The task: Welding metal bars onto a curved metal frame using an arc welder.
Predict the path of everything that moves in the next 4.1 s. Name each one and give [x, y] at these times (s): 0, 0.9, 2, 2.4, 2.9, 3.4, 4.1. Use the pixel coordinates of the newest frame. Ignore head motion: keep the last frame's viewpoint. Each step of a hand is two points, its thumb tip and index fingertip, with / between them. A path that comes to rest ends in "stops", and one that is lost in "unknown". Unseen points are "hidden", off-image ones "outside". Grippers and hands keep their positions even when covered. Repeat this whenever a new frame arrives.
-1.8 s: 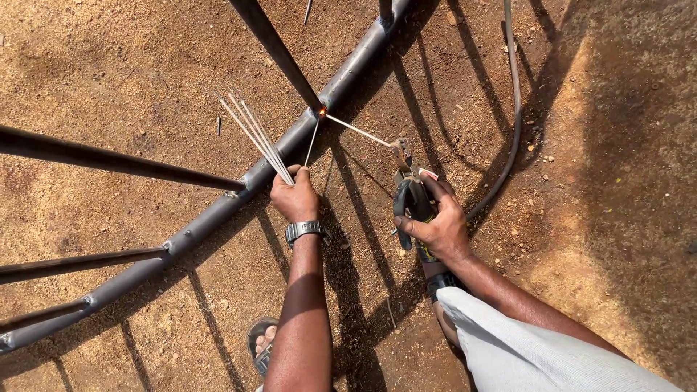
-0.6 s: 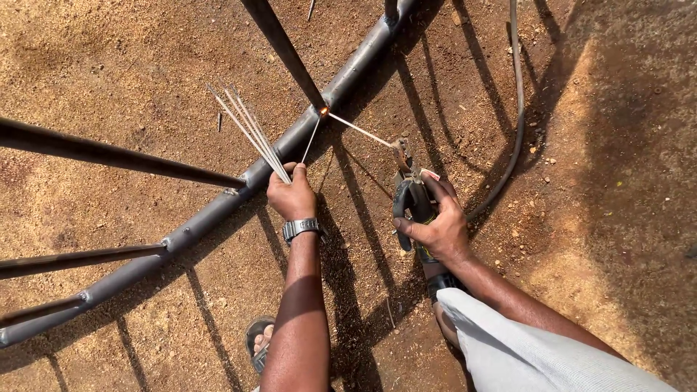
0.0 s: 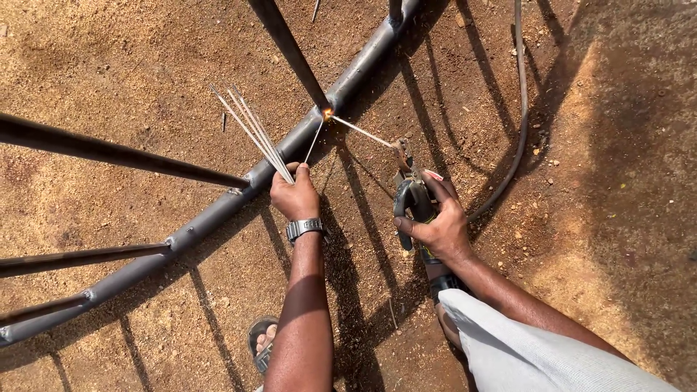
electrode holder with yellow handle: [415, 201] [410, 204] [399, 194] [401, 191] [404, 193] stops
bunch of spare welding rods: [262, 142] [263, 143] [263, 172] [268, 164] [269, 162] stops
single welding electrode: [362, 131] [355, 136] [341, 138] [348, 137] [353, 141] stops
welding cable: [524, 114] [523, 112] [505, 71] [508, 68] [512, 69] stops
left hand: [301, 167]/[298, 167] [302, 166]/[301, 168] [307, 187]/[302, 188] [315, 189]/[309, 187] [313, 186]/[309, 183] stops
right hand: [395, 221]/[425, 175] [394, 234]/[426, 180] [395, 225]/[410, 173] [396, 221]/[414, 169] stops

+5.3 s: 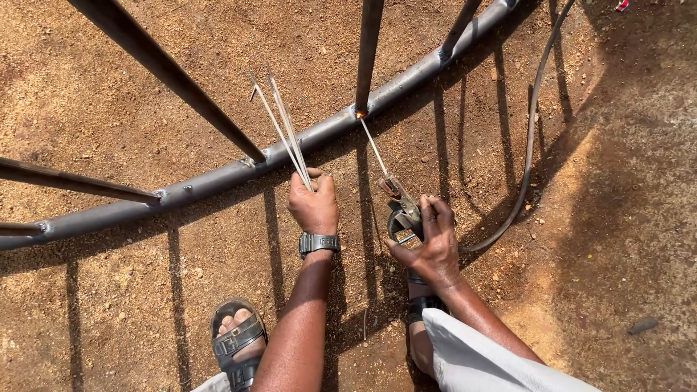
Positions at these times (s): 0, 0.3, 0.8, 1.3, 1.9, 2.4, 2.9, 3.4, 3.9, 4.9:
electrode holder with yellow handle: [405, 212] [404, 212] [452, 211] [411, 218] [407, 209] [408, 208] [407, 212] [405, 209] [404, 209] [521, 262]
bunch of spare welding rods: [289, 139] [288, 138] [292, 134] [292, 128] [293, 129] [294, 128] [296, 132] [307, 130] [307, 136] [315, 182]
single welding electrode: [374, 146] [374, 146] [416, 135] [372, 150] [373, 144] [375, 143] [369, 144] [375, 144] [374, 147] [547, 166]
welding cable: [531, 136] [531, 135] [533, 130] [530, 137] [529, 135] [533, 135] [534, 133] [533, 133] [530, 135] [512, 150]
left hand: [319, 180]/[318, 175] [318, 179]/[318, 175] [322, 177]/[320, 173] [321, 174]/[320, 169] [323, 175]/[321, 170] [324, 174]/[321, 171] [329, 179]/[323, 178] [334, 181]/[329, 182] [337, 181]/[331, 182] [346, 219]/[339, 217]
right hand: [389, 244]/[424, 196] [388, 244]/[424, 194] [471, 193]/[444, 190] [397, 249]/[433, 200] [392, 245]/[427, 192] [391, 242]/[426, 192] [391, 244]/[426, 193] [389, 242]/[425, 193] [388, 242]/[423, 192] [561, 265]/[511, 240]

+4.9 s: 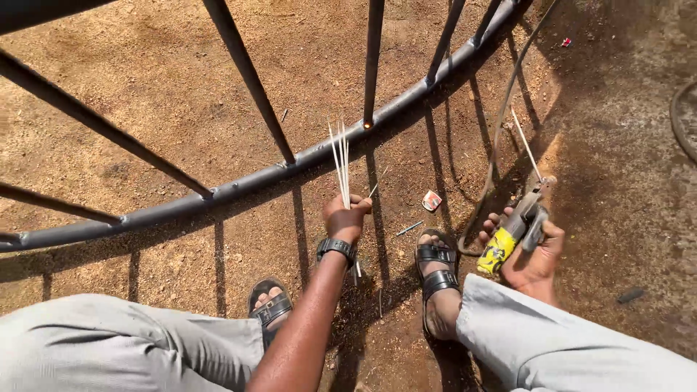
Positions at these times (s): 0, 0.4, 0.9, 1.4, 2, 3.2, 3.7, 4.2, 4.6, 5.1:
electrode holder with yellow handle: [517, 226] [502, 225] [387, 232] [356, 219] [352, 211] [355, 205] stops
bunch of spare welding rods: [342, 174] [341, 208] [251, 246] [195, 258] [164, 242] [161, 240] [156, 237] stops
single welding electrode: [526, 145] [462, 158] [345, 197] [328, 165] [317, 161] [321, 159] [324, 157] [322, 155] [322, 158] [324, 153]
welding cable: [498, 136] [479, 140] [475, 150] [475, 138] stops
left hand: [368, 203]/[362, 203] [362, 240]/[359, 237] [285, 261]/[279, 263] [230, 287]/[226, 289] [186, 280]/[178, 282] stops
right hand: [549, 222]/[507, 211] [498, 229]/[491, 223] [381, 255]/[391, 244] [341, 243]/[368, 219] [339, 238]/[366, 207] [345, 226]/[368, 202] [350, 221]/[364, 206] stops

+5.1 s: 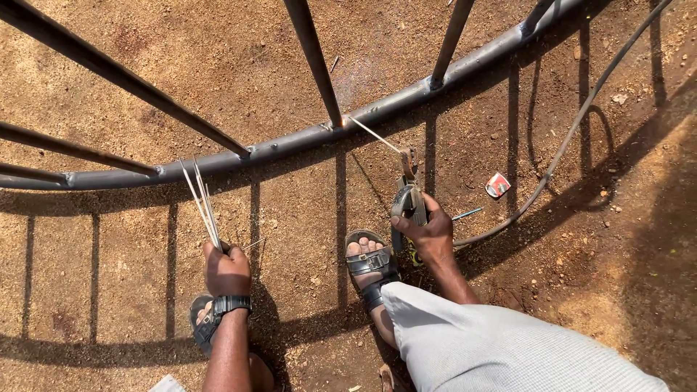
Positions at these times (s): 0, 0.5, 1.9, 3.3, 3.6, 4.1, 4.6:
electrode holder with yellow handle: [409, 197] [406, 199] [389, 210] [390, 206] stops
single welding electrode: [375, 135] [371, 141] [345, 159] [346, 156] [351, 154] stops
welding cable: [573, 131] [574, 130] [575, 111] stops
right hand: [396, 218]/[412, 197] [393, 221]/[416, 199] [381, 239]/[404, 195] stops

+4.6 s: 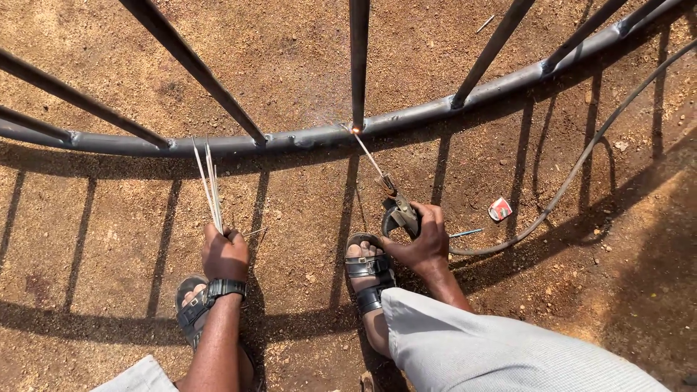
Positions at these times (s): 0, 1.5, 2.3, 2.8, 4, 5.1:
electrode holder with yellow handle: [400, 211] [405, 210] [404, 207] [409, 204] [452, 213] [307, 225]
bunch of spare welding rods: [211, 191] [213, 192] [211, 196] [213, 193] [222, 214] [141, 336]
single welding electrode: [369, 155] [377, 153] [379, 153] [385, 148] [422, 147] [258, 187]
welding cable: [589, 148] [595, 147] [593, 145] [593, 148] [573, 174] [443, 181]
left hand: [232, 233]/[223, 233] [232, 233]/[224, 233] [233, 235]/[225, 235] [233, 235]/[225, 235] [243, 248]/[237, 247] [109, 391]/[103, 390]
right hand: [385, 238]/[416, 203] [392, 234]/[421, 203] [391, 231]/[420, 199] [393, 229]/[426, 199] [458, 190]/[441, 189] [323, 244]/[311, 206]

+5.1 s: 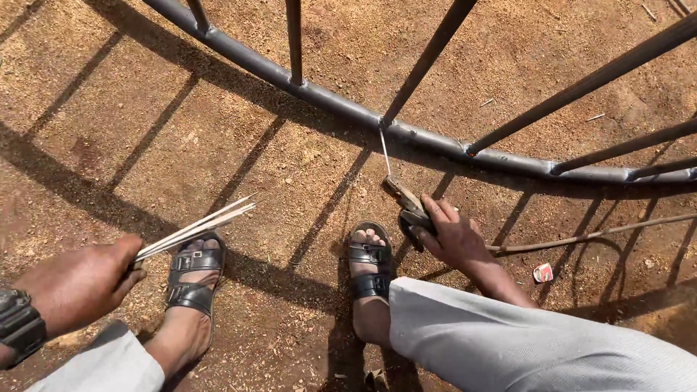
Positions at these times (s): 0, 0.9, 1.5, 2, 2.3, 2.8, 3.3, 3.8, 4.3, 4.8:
electrode holder with yellow handle: [412, 209] [415, 203] [418, 203] [420, 198] [419, 196] [418, 196] [422, 204] stops
bunch of spare welding rods: [191, 232] [188, 263] [192, 264] stops
single welding electrode: [384, 152] [391, 149] [395, 150] [395, 143] [396, 145] [395, 145] [394, 151] stops
welding cable: [594, 235] [597, 234] [603, 238] [607, 236] [605, 233] [603, 232] [609, 236] [613, 241] stops
left hand: [135, 276]/[124, 270] [143, 320]/[132, 311] [149, 319]/[139, 312] stops
right hand: [419, 233]/[426, 196] [423, 219]/[430, 189] [427, 220]/[434, 191] [429, 216]/[436, 185] [429, 215]/[436, 185] [428, 214]/[435, 185] [429, 223]/[434, 191] stops

